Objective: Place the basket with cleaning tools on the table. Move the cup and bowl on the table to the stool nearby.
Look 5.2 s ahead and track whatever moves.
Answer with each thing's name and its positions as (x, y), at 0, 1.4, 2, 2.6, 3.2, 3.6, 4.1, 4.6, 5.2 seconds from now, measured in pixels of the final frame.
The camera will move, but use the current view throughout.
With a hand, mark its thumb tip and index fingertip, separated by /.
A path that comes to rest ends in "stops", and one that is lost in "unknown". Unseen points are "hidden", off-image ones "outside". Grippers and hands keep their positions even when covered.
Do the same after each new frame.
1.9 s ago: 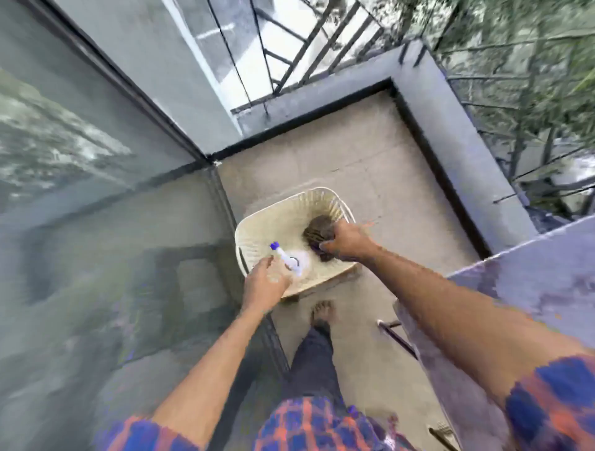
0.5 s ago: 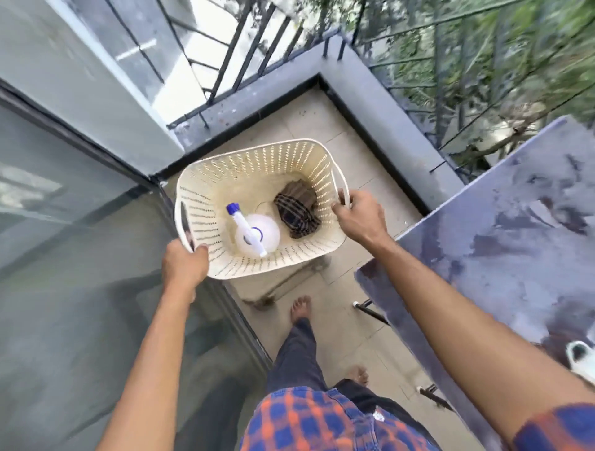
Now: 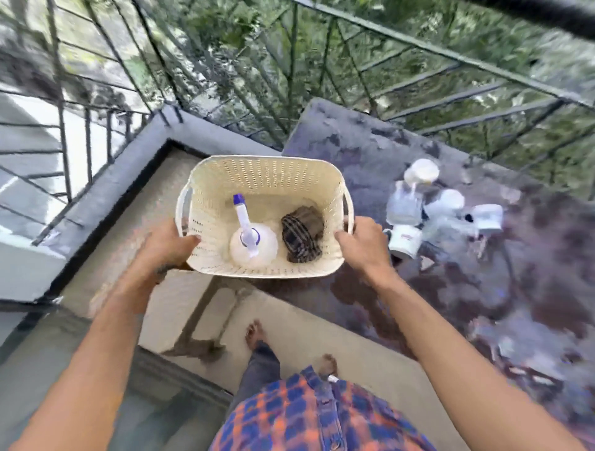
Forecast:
cream plastic basket: (266, 217) (305, 245) stops
clear drinking glass with sticker: (404, 205) (404, 205) (397, 207) (399, 139) (15, 208) (97, 302) (116, 297) stops
clear drinking glass: (449, 232) (449, 232) (446, 233) (454, 168) (85, 181) (127, 262) (136, 264) stops
left hand: (193, 240)/(200, 232) (410, 193)/(409, 189) (422, 205)/(381, 184) (435, 140)/(382, 113) (38, 199)/outside (119, 300)/(80, 304) (134, 295)/(95, 296) (81, 275)/(84, 281) (284, 125)/(281, 132)
right hand: (340, 234)/(341, 239) (461, 248)/(463, 254) (445, 254)/(453, 221) (454, 187)/(460, 144) (82, 202)/(62, 153) (126, 279)/(112, 253) (141, 274)/(121, 257) (117, 243)/(123, 230) (352, 139)/(363, 151)

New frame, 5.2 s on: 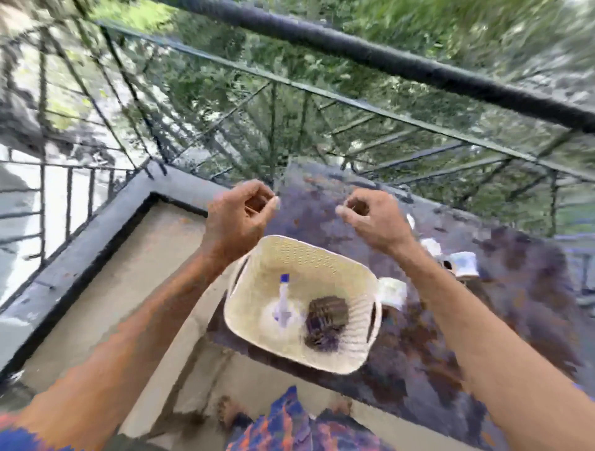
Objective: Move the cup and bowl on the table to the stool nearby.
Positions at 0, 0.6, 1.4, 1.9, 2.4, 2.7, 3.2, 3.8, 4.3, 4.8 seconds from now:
white mug with red label: (391, 293) (391, 293) (418, 275) (346, 192) (43, 284) (89, 370) (132, 387) (129, 382) stops
white mug with blue pattern: (462, 265) (463, 266) (465, 270) (379, 185) (115, 241) (114, 315) (154, 333) (150, 335) stops
left hand: (274, 201)/(271, 207) (430, 292)/(410, 267) (432, 282)/(414, 256) (372, 204)/(334, 172) (77, 289)/(17, 260) (114, 370)/(71, 359) (138, 396)/(117, 383) (137, 393)/(114, 373) (105, 281)/(107, 272) (407, 192)/(402, 189)
right hand: (337, 208)/(348, 218) (473, 270)/(486, 256) (466, 266)/(484, 255) (377, 192)/(379, 173) (100, 264)/(94, 227) (110, 328)/(101, 307) (136, 347)/(143, 328) (143, 347)/(143, 323) (133, 250)/(142, 243) (436, 199)/(440, 197)

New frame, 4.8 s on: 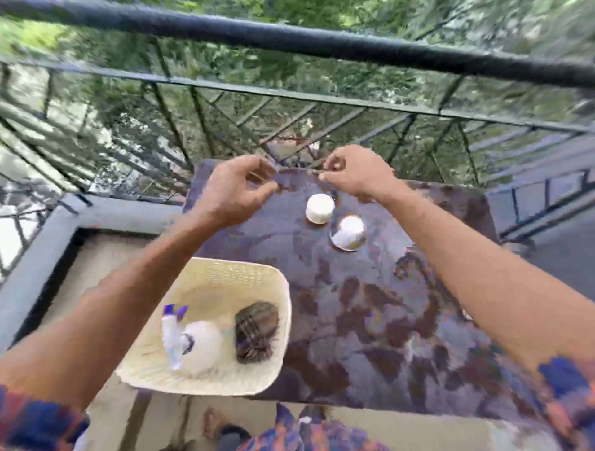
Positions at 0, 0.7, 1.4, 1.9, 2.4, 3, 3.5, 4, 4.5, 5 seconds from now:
small beige cup: (320, 208) (325, 210) (299, 195) (77, 238) outside outside outside outside stops
white patterned bowl: (349, 232) (345, 233) (348, 224) (201, 217) outside (110, 398) (110, 392) (106, 408) (98, 412) (98, 412)
left hand: (274, 184)/(274, 180) (326, 226)/(327, 197) (311, 205)/(292, 174) (102, 247)/(63, 220) outside outside (115, 447)/outside (107, 439)/outside outside outside
right hand: (321, 180)/(328, 176) (339, 250)/(351, 214) (350, 227)/(358, 206) (198, 235)/(226, 216) outside (108, 426)/(123, 415) (117, 418)/(119, 408) (121, 426)/(117, 410) (118, 432)/(112, 392) (19, 426)/(15, 416)

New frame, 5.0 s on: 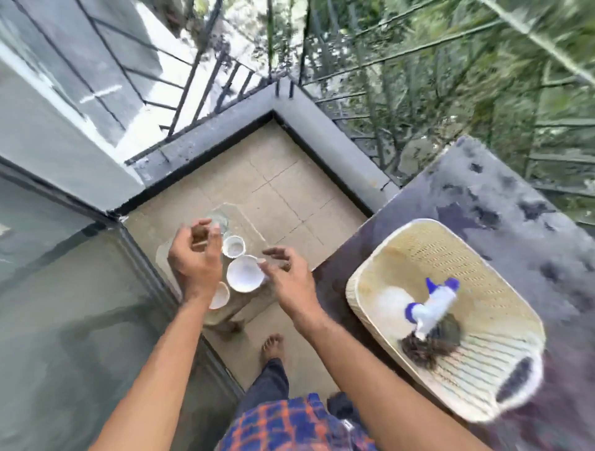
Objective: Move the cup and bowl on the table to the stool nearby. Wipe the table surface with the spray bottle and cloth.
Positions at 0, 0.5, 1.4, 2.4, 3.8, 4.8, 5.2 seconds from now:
white spray bottle with blue nozzle: (409, 312) (409, 312) (422, 302) outside outside outside outside
brown checked cloth: (431, 342) (431, 342) (426, 340) outside outside outside outside
left hand: (211, 223)/(210, 222) (401, 282)/(436, 269) (479, 292)/(461, 281) outside outside outside outside
right hand: (260, 263)/(261, 254) (521, 311)/(513, 317) (434, 327)/(446, 318) outside outside outside outside

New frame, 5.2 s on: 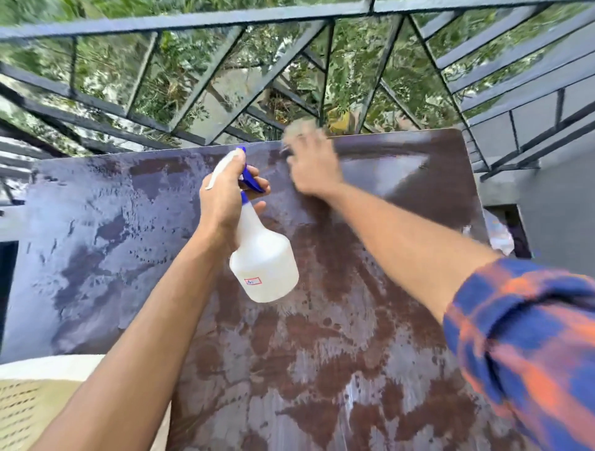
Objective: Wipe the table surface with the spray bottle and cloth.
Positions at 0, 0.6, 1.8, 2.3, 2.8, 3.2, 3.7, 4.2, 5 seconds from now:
white spray bottle with blue nozzle: (259, 248) (233, 259) (202, 285) (213, 310) (255, 333) (256, 325) (245, 299) (239, 290) (299, 295)
brown checked cloth: (301, 136) (262, 139) (213, 180) (227, 201) (304, 165) (333, 160) (308, 159) (289, 168) (366, 148)
left hand: (241, 151)/(256, 170) (210, 163)/(229, 182) (174, 190)/(193, 207) (196, 212)/(213, 223) (241, 231)/(259, 250) (246, 223)/(262, 243) (233, 201)/(249, 219) (220, 195)/(235, 213) (288, 196)/(302, 216)
right hand: (291, 156)/(296, 135) (256, 164)/(257, 134) (207, 216)/(198, 181) (216, 236)/(213, 210) (291, 187)/(290, 172) (325, 174)/(325, 162) (303, 178)/(296, 164) (290, 187)/(278, 169) (357, 165)/(351, 149)

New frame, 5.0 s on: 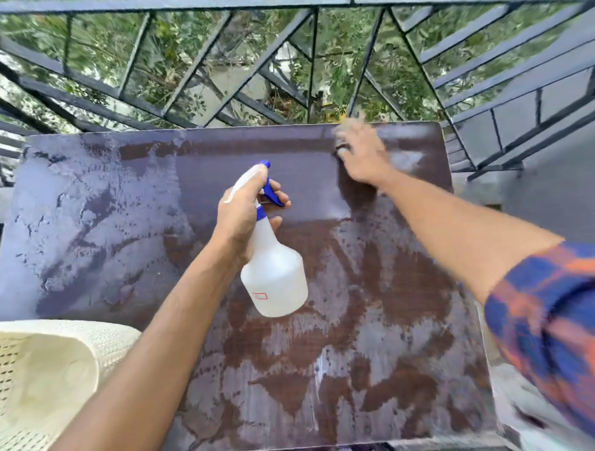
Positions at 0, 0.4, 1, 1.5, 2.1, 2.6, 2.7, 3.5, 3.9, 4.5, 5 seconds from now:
white spray bottle with blue nozzle: (271, 263) (285, 268) (318, 256) (351, 251) (334, 234) (295, 229) (295, 233) (342, 311) (308, 380) (301, 430) (229, 424)
brown checked cloth: (349, 136) (394, 166) (436, 170) (443, 200) (450, 188) (340, 138) (341, 145) (469, 305) (380, 251) (437, 279) (434, 284)
left hand: (264, 169)/(278, 189) (286, 177)/(297, 195) (329, 166)/(337, 185) (370, 163)/(377, 183) (350, 145)/(358, 165) (306, 143)/(315, 162) (305, 145)/(315, 165) (370, 212)/(375, 235) (315, 264)/(328, 288) (294, 306)/(311, 329) (226, 296)/(243, 322)
right hand: (339, 151)/(335, 136) (386, 179)/(379, 163) (425, 182)/(429, 166) (433, 216)/(441, 196) (438, 198)/(454, 178) (326, 154)/(327, 137) (332, 164)/(331, 143) (457, 320)/(461, 295) (361, 269)/(362, 245) (410, 288)/(424, 265) (417, 294)/(435, 277)

